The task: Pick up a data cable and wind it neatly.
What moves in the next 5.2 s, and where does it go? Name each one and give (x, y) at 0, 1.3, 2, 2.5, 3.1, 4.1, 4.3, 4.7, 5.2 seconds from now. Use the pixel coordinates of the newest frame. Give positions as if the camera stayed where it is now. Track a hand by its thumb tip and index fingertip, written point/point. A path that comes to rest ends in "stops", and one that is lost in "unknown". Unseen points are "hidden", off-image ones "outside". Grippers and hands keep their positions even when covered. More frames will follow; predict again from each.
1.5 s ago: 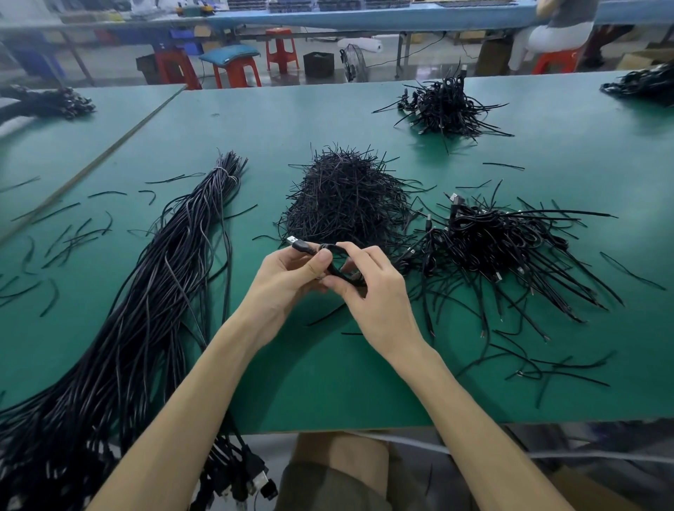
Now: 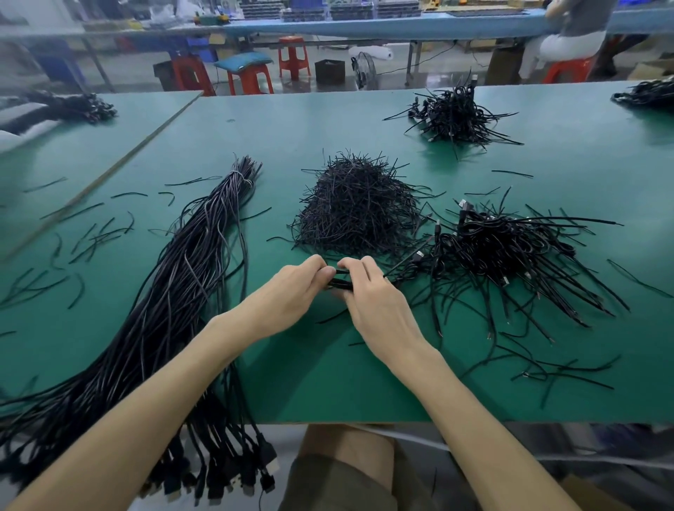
black USB data cable: (339, 280) (296, 233) (297, 233) (298, 233) (300, 234) (317, 245) (322, 243) (323, 247) (322, 255)
black twist tie: hidden hidden hidden (344, 234) (345, 243) (309, 256) (316, 255) (315, 259) hidden
left hand: (332, 266)/(321, 286) (287, 232)/(294, 259) (288, 234)/(296, 260) (289, 233)/(297, 260) (292, 234)/(300, 261) (312, 243)/(324, 266) (311, 241)/(316, 267) (308, 240)/(316, 272) (309, 250)/(312, 281)
right hand: (336, 289)/(343, 263) (363, 250)/(364, 236) (340, 241)/(343, 242) (348, 225)/(348, 230) (354, 241)/(347, 241) (297, 241)/(332, 237) (316, 239)/(347, 240) (312, 245)/(339, 247) (300, 269)/(310, 228)

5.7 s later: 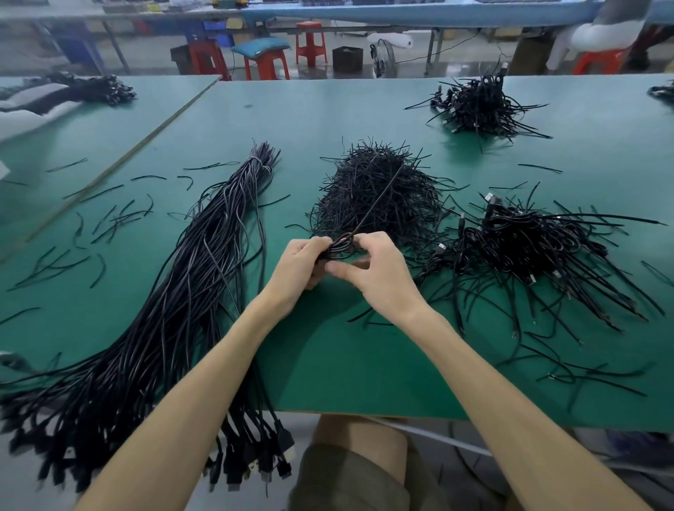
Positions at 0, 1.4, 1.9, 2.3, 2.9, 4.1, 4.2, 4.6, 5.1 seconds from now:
black USB data cable: (339, 248) (372, 270) (366, 298) (376, 300) (368, 318) (375, 314) (377, 316) (419, 312) (441, 311)
black twist tie: hidden (371, 265) (362, 272) (363, 288) (357, 291) (364, 293) (367, 291) hidden hidden
left hand: (326, 240)/(320, 260) (368, 274)/(374, 250) (348, 264)/(360, 271) (359, 303)/(368, 274) (341, 279)/(352, 285) (345, 289)/(368, 315) (353, 286)/(373, 309) (362, 279)/(399, 276) (381, 281)/(407, 278)
right hand: (324, 265)/(337, 246) (370, 268)/(362, 271) (362, 281)/(373, 293) (372, 293)/(380, 304) (363, 291)/(374, 304) (363, 298)/(369, 313) (365, 295)/(369, 310) (406, 258)/(389, 265) (404, 261)/(387, 274)

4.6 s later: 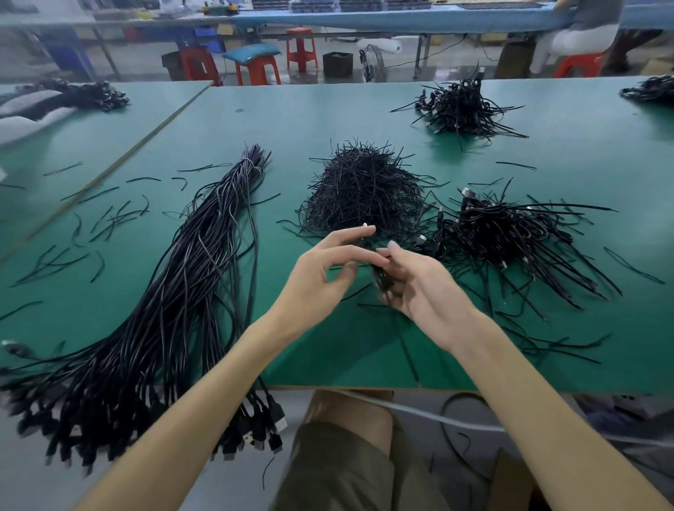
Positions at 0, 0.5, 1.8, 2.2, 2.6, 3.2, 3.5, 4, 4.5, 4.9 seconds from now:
black USB data cable: (380, 273) (398, 273) (422, 248) (399, 255) (399, 255) (399, 255) (399, 255) (399, 255) hidden hidden
black USB data cable: hidden hidden hidden hidden (263, 230) (267, 267) (270, 264) (296, 281) (377, 250) (376, 236)
left hand: (346, 266)/(380, 262) (364, 268)/(387, 264) (244, 238)/(235, 220) (242, 244)/(247, 235) (272, 246)/(274, 251) (258, 244)/(251, 230) (262, 261)/(252, 227) (228, 258)/(244, 217) (235, 255)/(240, 222) (270, 237)/(276, 227)
right hand: (386, 246)/(371, 253) (385, 249)/(370, 262) (430, 256)/(423, 229) (394, 280)/(385, 262) (365, 282)/(350, 261) (264, 281)/(278, 262) (282, 283)/(285, 260) (299, 282)/(295, 274) (386, 227)/(367, 219) (386, 221)/(370, 211)

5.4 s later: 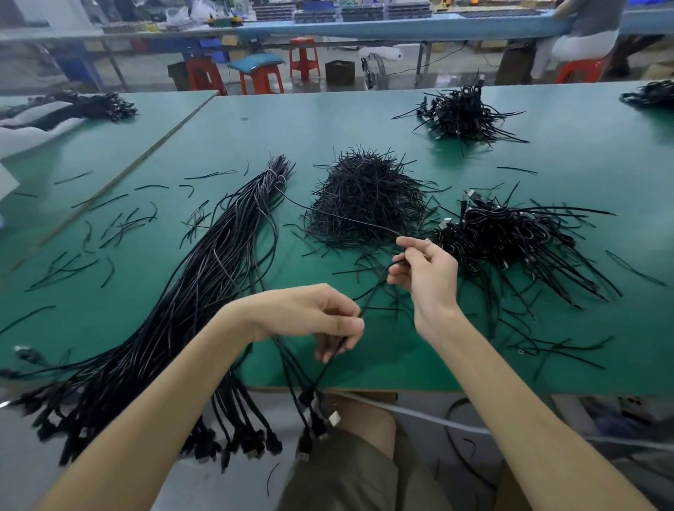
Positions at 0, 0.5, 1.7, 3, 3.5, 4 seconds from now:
black USB data cable: (398, 259) (397, 252) (357, 274) (365, 291) (351, 263) (355, 294)
left hand: (364, 325)/(345, 343) (379, 242)/(377, 273) (331, 227)/(359, 233) (375, 299)/(357, 326) (335, 227)/(376, 230) (364, 303)/(348, 338)
right hand: (412, 256)/(398, 244) (413, 255)/(406, 229) (370, 294)/(373, 313) (383, 248)/(412, 293) (365, 263)/(385, 315) (378, 258)/(399, 301)

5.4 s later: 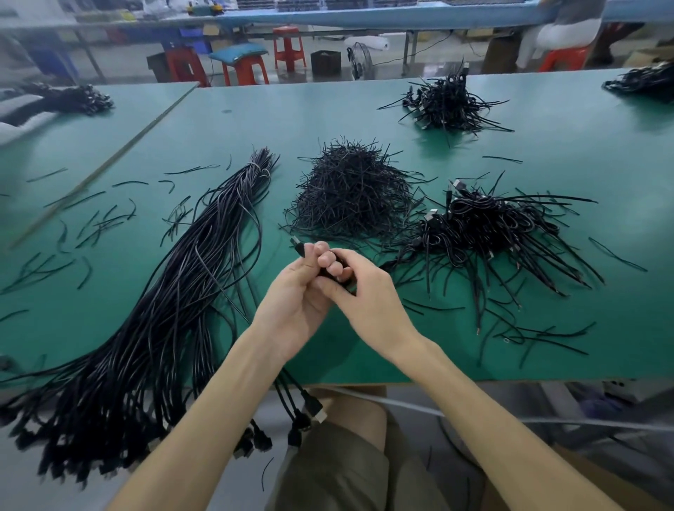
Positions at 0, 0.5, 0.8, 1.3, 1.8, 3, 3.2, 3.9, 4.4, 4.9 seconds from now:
black USB data cable: (324, 272) (324, 279) (322, 274) (331, 278) (338, 269) (324, 280) (330, 283) (340, 283) (334, 233) (293, 221)
left hand: (320, 245)/(331, 254) (325, 255)/(337, 268) (322, 250)/(338, 259) (330, 253)/(350, 263) (329, 257)/(341, 272) (342, 282)/(322, 275) (344, 279)/(323, 295) (336, 266)/(318, 300) (318, 218)/(305, 257) (282, 216)/(291, 242)
right hand: (318, 281)/(321, 253) (321, 287)/(319, 264) (315, 284)/(316, 267) (323, 288)/(327, 282) (330, 283)/(334, 254) (350, 285)/(334, 277) (349, 288)/(342, 291) (358, 290)/(347, 276) (348, 250)/(357, 208) (361, 244)/(388, 209)

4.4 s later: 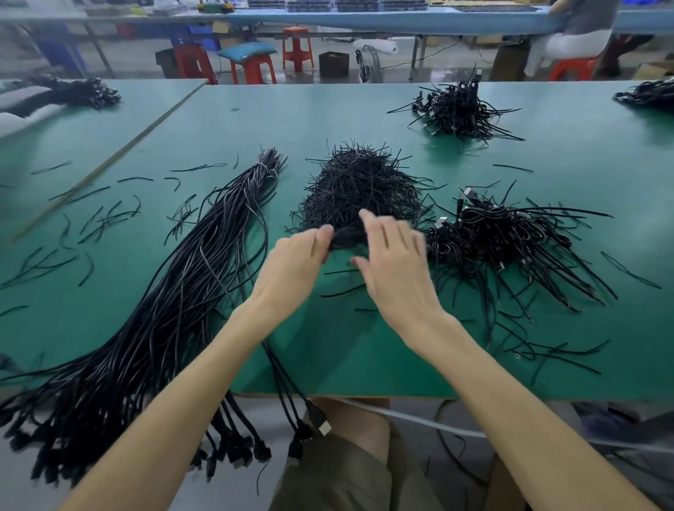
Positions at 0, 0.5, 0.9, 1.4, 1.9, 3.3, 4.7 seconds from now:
black USB data cable: (343, 238) (301, 224) (302, 221) (307, 223) (336, 239) (338, 255) (338, 246)
black twist tie: hidden hidden hidden (354, 236) (336, 253) (324, 263) (333, 253)
left hand: (328, 223)/(313, 262) (290, 219)/(298, 245) (291, 218)/(300, 244) (297, 221)/(298, 252) (322, 232)/(318, 265) (325, 241)/(341, 268) (324, 232)/(326, 257)
right hand: (357, 256)/(368, 213) (369, 250)/(399, 215) (359, 235)/(359, 211) (359, 230)/(359, 234) (341, 251)/(339, 257) (319, 266)/(324, 242) (338, 256)/(336, 267)

